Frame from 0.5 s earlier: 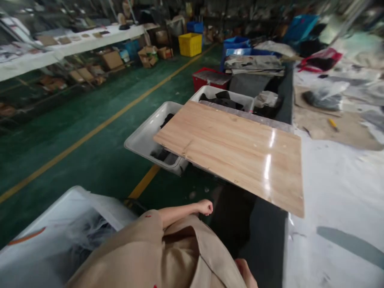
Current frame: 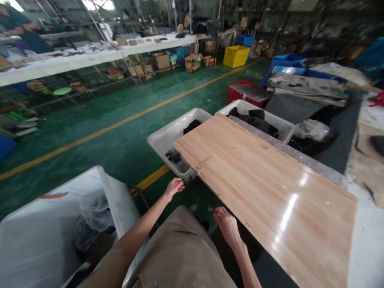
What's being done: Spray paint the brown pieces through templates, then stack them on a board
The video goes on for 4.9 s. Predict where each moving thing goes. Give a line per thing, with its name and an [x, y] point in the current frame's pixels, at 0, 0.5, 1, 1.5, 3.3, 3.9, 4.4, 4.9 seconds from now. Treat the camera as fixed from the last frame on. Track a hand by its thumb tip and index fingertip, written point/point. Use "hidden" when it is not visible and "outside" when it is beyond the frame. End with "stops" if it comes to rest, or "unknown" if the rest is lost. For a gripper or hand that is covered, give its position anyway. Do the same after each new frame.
crumpled printed wrapper: hidden hidden [199, 146] [199, 146] [197, 149] [194, 151] [192, 153] [191, 146]
left hand: [185, 180]/[182, 180] [177, 142]/[175, 142] [178, 142]/[180, 146] [167, 147]/[169, 148] [162, 134]/[158, 132] stops
right hand: [216, 212]/[215, 216] [200, 199]/[201, 204] [170, 172]/[169, 174] unknown

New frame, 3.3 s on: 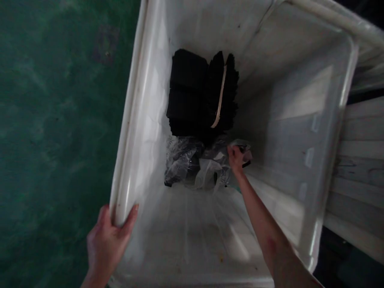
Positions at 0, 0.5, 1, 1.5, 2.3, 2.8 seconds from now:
crumpled printed wrapper: [236, 152] [233, 158] [231, 164] [240, 171] [226, 167] [221, 162]
left hand: [135, 207]/[116, 218] [134, 206]/[113, 219] [133, 203]/[114, 211] [131, 204]/[108, 200] [218, 174]/[223, 171] [197, 163]/[200, 163]

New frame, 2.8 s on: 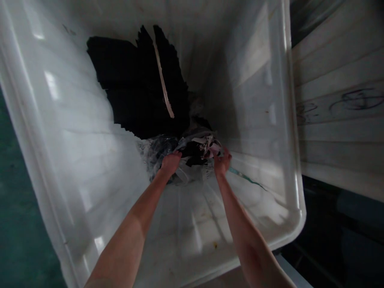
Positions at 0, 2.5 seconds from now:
crumpled printed wrapper: [199, 149] [215, 194]
left hand: [176, 158]/[180, 156] [203, 172]/[211, 174]

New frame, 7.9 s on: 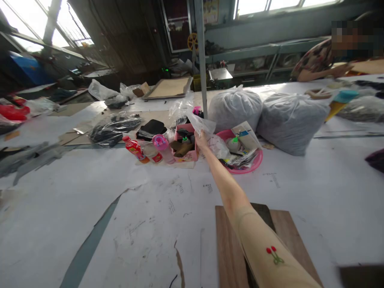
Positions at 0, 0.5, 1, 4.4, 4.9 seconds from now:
crumpled printed wrapper: hidden hidden [132, 275] [179, 173] [179, 173]
small clear plastic bag: [201, 124] [203, 130] [206, 136] hidden hidden
right hand: [193, 132]/[196, 128] [195, 134]/[193, 136] [257, 278]/[248, 277] unknown

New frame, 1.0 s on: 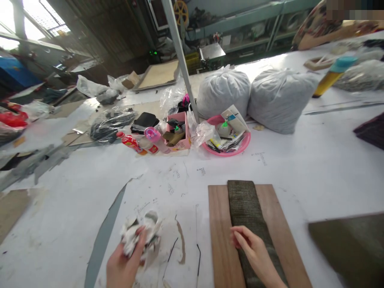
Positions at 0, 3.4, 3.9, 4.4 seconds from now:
crumpled printed wrapper: [142, 238] [175, 160] stops

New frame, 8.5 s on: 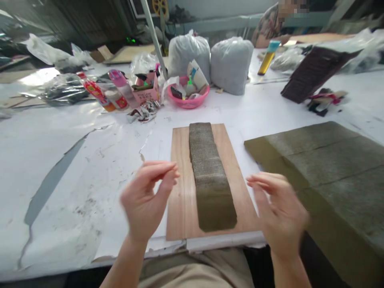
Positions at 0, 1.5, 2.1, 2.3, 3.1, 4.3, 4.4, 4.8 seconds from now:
single olive-brown fabric piece: [216, 208] [216, 208] [207, 189] [208, 192] [258, 195] [184, 231] stops
left hand: [174, 178]/[173, 170] [185, 165]/[186, 165] [185, 204]/[190, 201] [192, 208]/[199, 204] [201, 202]/[205, 194] [181, 215]/[177, 219] [181, 214]/[177, 216] [181, 208]/[183, 204]
right hand: [254, 194]/[251, 184] [211, 196]/[210, 190] [216, 202]/[213, 203] [219, 201]/[215, 199] [261, 204]/[260, 204] [194, 208]/[195, 207] stops

